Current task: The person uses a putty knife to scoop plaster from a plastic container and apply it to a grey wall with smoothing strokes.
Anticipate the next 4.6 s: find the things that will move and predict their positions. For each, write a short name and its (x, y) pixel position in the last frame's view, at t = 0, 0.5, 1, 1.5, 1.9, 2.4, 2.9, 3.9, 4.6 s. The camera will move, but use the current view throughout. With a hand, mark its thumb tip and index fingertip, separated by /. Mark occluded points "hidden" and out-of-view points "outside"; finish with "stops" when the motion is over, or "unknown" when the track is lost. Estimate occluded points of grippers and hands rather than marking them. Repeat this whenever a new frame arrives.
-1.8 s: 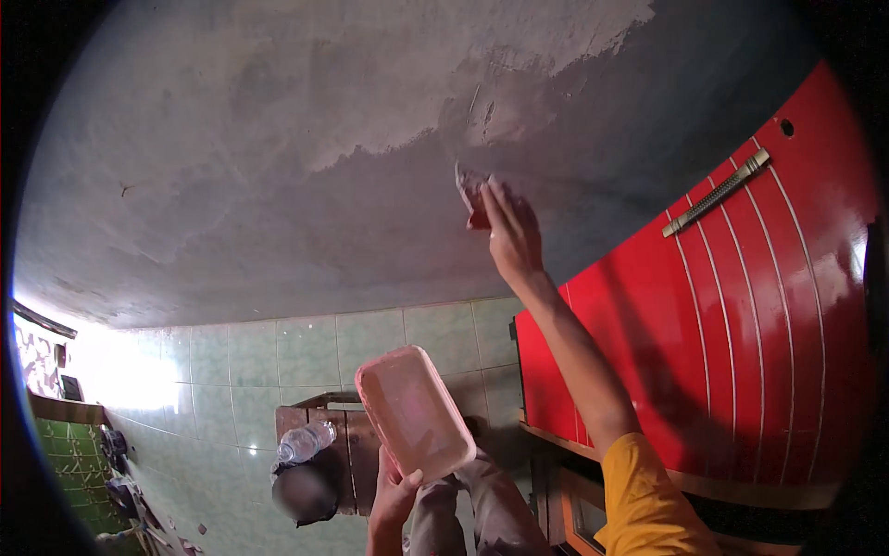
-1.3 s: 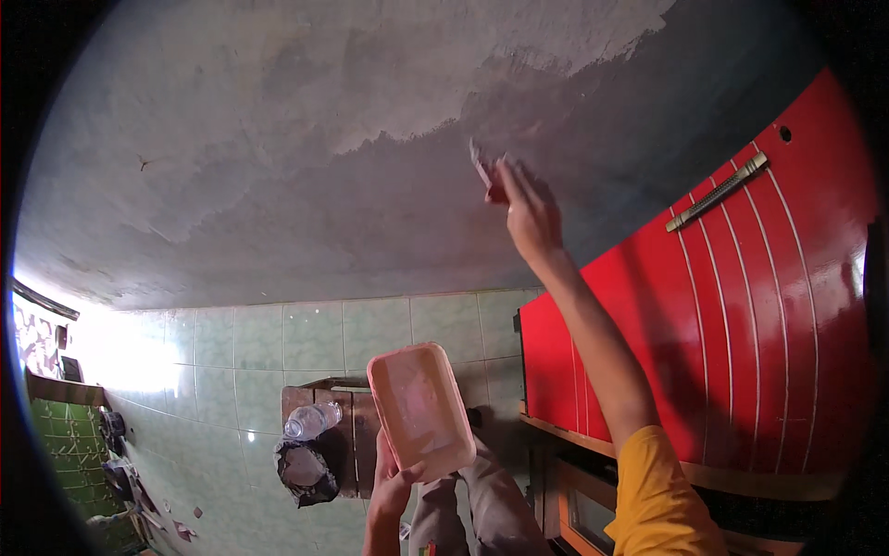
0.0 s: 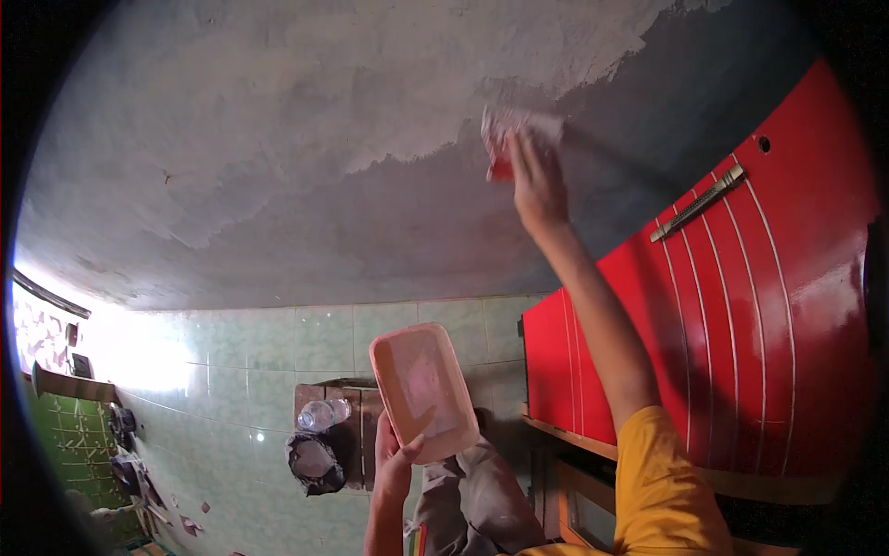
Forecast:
red putty knife: (511, 140) (528, 131) (527, 123) (552, 91) (557, 70) (508, 130) (474, 220) (556, 403) (580, 263)
pink plastic container: (424, 393) (430, 399) (436, 402) (435, 404) (435, 400) (414, 406) (398, 415) (457, 412) (438, 382)
left hand: (418, 440)/(404, 396) (418, 440)/(407, 404) (423, 445)/(409, 404) (423, 446)/(409, 406) (421, 442)/(409, 402) (400, 449)/(390, 408) (387, 460)/(375, 419) (408, 498)/(405, 426) (408, 456)/(347, 377)
right hand: (524, 160)/(515, 127) (538, 154)/(531, 120) (543, 146)/(533, 112) (573, 112)/(567, 75) (575, 99)/(569, 62) (534, 149)/(530, 114) (491, 226)/(479, 198) (544, 402)/(534, 351) (605, 254)/(608, 223)

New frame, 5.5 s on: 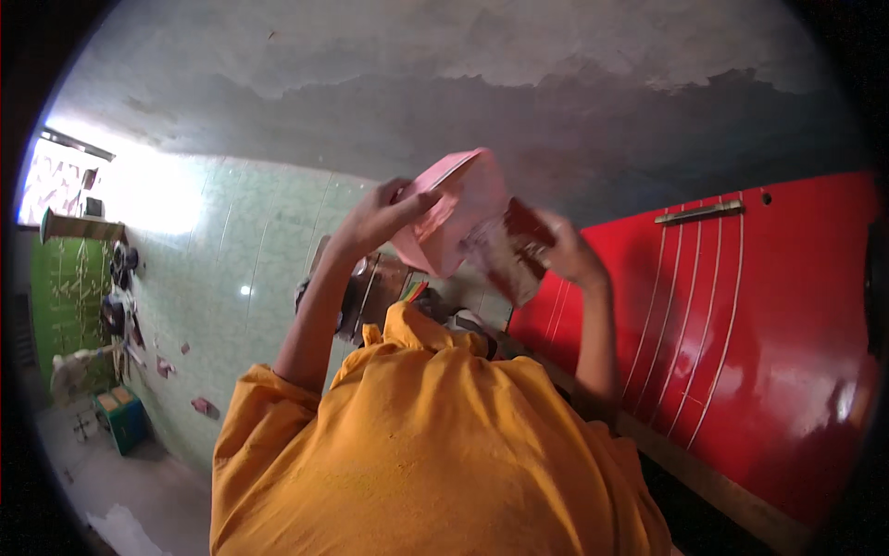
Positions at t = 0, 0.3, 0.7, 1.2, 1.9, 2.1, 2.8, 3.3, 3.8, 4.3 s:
red putty knife: (511, 249) (484, 283) (653, 153) (731, 78) (732, 34) (671, 70) (672, 92) (657, 91) (666, 78) (688, 61)
pink plastic container: (449, 211) (443, 215) (464, 201) (466, 210) stops
left hand: (431, 196)/(418, 188) (421, 200)/(419, 212) (429, 189)/(435, 194) (435, 203)/(435, 203) (439, 204)/(440, 207) (436, 204)/(440, 206) (431, 206)/(432, 208) (431, 205)/(433, 207) (431, 204)/(436, 205) (434, 206)/(441, 204)
right hand: (519, 241)/(511, 207) (498, 267)/(484, 251) (662, 169)/(657, 156) (722, 106)/(746, 81) (727, 66)/(741, 36) (677, 91)/(682, 65) (682, 117)/(692, 92) (671, 113)/(671, 85) (678, 101)/(682, 76) (701, 79)/(705, 54)

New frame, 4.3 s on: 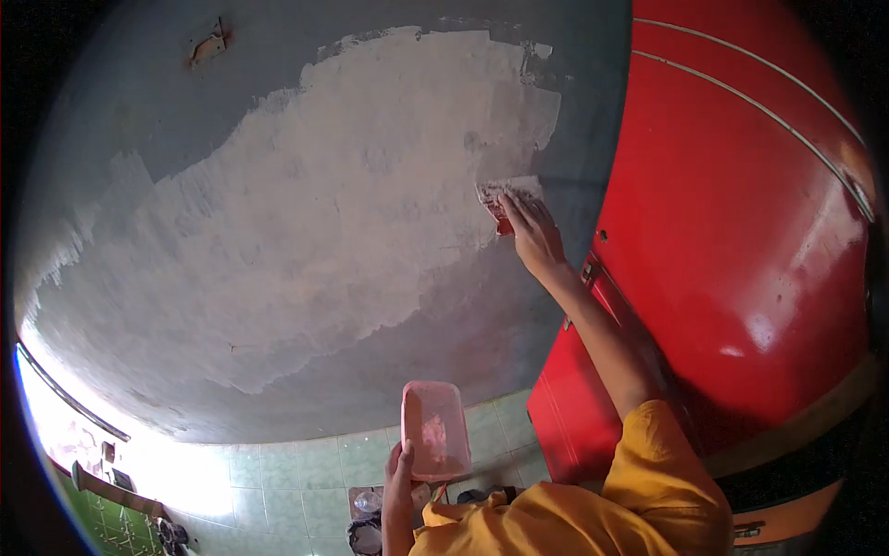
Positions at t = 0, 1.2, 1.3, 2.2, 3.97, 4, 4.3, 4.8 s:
red putty knife: (501, 203) (487, 254) (482, 295) (456, 380) (477, 411) (484, 405) (505, 393) (547, 74)
pink plastic container: (435, 431) (406, 413) (400, 411) (397, 427) (421, 419) (427, 415) (446, 388) (436, 385)
left hand: (406, 441)/(416, 434) (382, 439)/(391, 423) (378, 438)/(386, 421) (387, 458)/(374, 436) (396, 451)/(403, 425) (398, 446)/(407, 422) (416, 422)/(419, 396) (405, 424)/(410, 397)
right hand: (519, 205)/(506, 184) (490, 278)/(485, 263) (490, 296)/(485, 289) (472, 392)/(471, 379) (490, 405)/(495, 378) (494, 401)/(499, 376) (513, 382)/(515, 364) (569, 113)/(571, 82)

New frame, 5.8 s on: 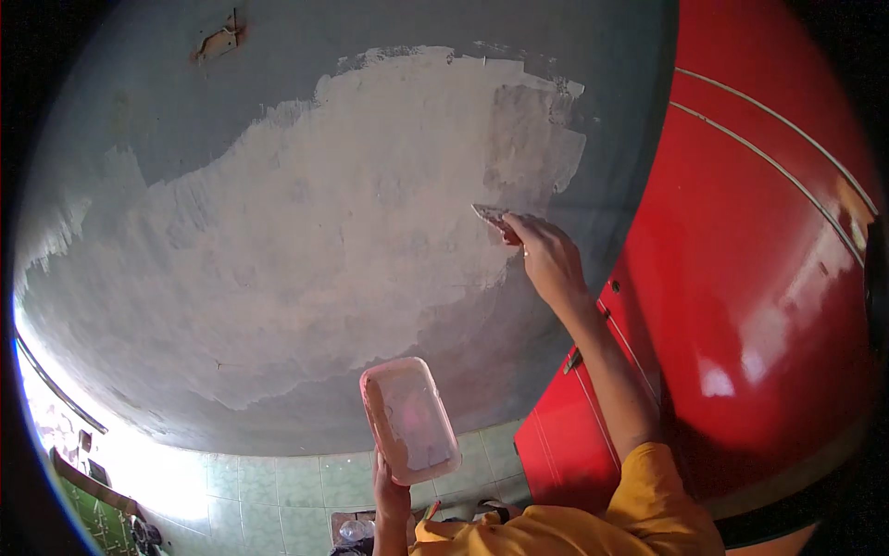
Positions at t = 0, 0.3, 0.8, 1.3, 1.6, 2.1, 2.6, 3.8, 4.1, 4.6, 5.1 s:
red putty knife: (499, 221) (526, 148) (503, 171) (480, 294) (477, 352) (468, 342) (510, 286) (508, 301) (523, 205) (519, 201) (550, 220)
pink plastic container: (410, 420) (398, 437) (403, 440) (394, 451) (401, 461) (395, 457) (398, 453) (394, 448) (398, 448) stops
left hand: (377, 453)/(387, 431) (368, 468)/(372, 444) (371, 470)/(378, 450) (361, 480)/(370, 461) (367, 486)/(377, 468) (365, 482)/(371, 466) (366, 479)/(377, 461) (361, 475)/(372, 455) stops
right hand: (531, 232)/(512, 210) (552, 162)/(539, 132) (533, 192)/(517, 159) (495, 310)/(485, 286) (488, 361)/(481, 341) (485, 344)/(473, 327) (521, 303)/(513, 278) (527, 309)/(517, 289) (542, 222)/(530, 195) (546, 215)/(530, 186) (547, 223)/(546, 218)

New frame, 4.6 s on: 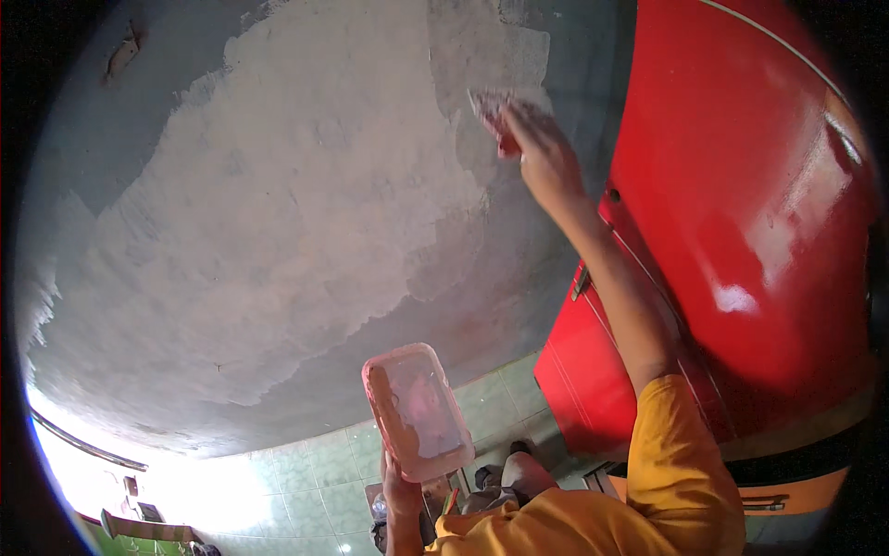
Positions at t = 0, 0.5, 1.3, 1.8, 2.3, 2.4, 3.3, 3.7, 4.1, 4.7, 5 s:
red putty knife: (499, 121) (537, 137) (515, 131) (512, 122) (508, 124) (506, 152) (488, 210) (482, 150) (478, 102) (477, 130) (476, 255)
right hand: (531, 132)/(508, 102) (534, 141)/(532, 136) (522, 126)/(529, 127) (521, 119)/(520, 125) (519, 112)/(514, 118) (518, 141)/(521, 147) (514, 208)/(495, 186) (503, 164)/(488, 136) (501, 125)/(487, 93) (501, 142)/(484, 111) (496, 259)/(484, 240)

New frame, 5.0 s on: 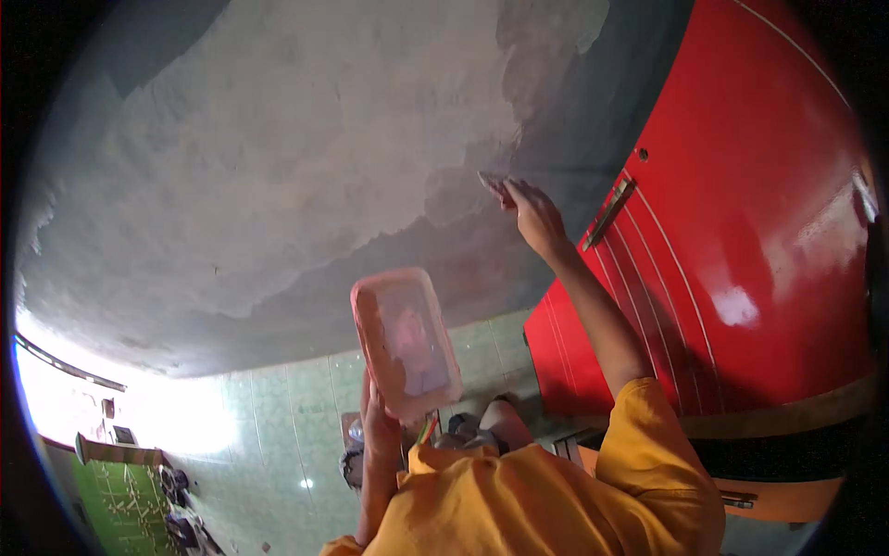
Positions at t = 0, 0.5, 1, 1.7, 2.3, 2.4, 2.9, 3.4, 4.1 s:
red putty knife: (497, 189) (474, 326) (478, 359) (512, 348) (555, 148) (537, 129) (515, 153) (509, 183) (544, 138)
pink plastic container: (406, 343) (429, 328) (480, 355) (458, 365) (433, 369) (433, 372) (435, 384) stops
left hand: (370, 378)/(379, 353) (411, 377)/(395, 337) (463, 407)/(453, 366) (432, 413)/(427, 377) (403, 396)/(412, 374) (402, 398)/(411, 376) (410, 406)/(415, 387) (406, 417)/(408, 394) (408, 415)/(411, 398)
right hand: (517, 197)/(508, 176) (477, 321)/(487, 300) (478, 361)/(483, 324) (522, 334)/(519, 326) (556, 171)/(559, 150) (548, 147)/(549, 119) (525, 174)/(525, 143) (526, 203)/(519, 175) (558, 163)/(549, 132)

